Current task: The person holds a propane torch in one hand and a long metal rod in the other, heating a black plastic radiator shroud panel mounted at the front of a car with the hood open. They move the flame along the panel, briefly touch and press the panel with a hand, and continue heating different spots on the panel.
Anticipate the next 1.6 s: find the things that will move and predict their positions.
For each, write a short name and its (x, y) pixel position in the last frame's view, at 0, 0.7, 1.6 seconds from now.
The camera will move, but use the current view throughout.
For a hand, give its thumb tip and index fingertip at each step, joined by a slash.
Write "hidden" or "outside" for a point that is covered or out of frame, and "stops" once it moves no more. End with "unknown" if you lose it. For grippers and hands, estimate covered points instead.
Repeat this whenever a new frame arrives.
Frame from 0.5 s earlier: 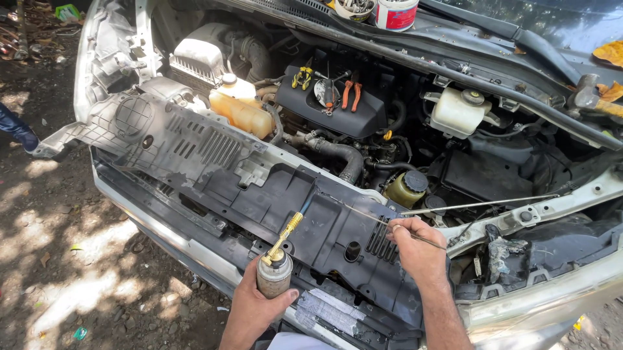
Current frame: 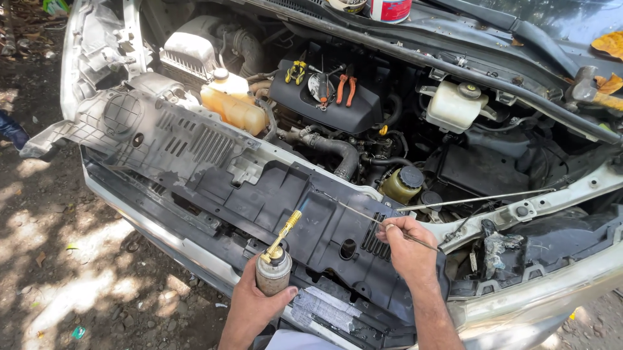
long thin metal rod: (380, 223) (388, 226) (396, 248)
left hand: (293, 289)/(270, 254) (295, 288)/(272, 252) (289, 288)/(259, 247)
right hand: (393, 225)/(385, 223) (397, 227)/(388, 223) (411, 263)/(405, 254)

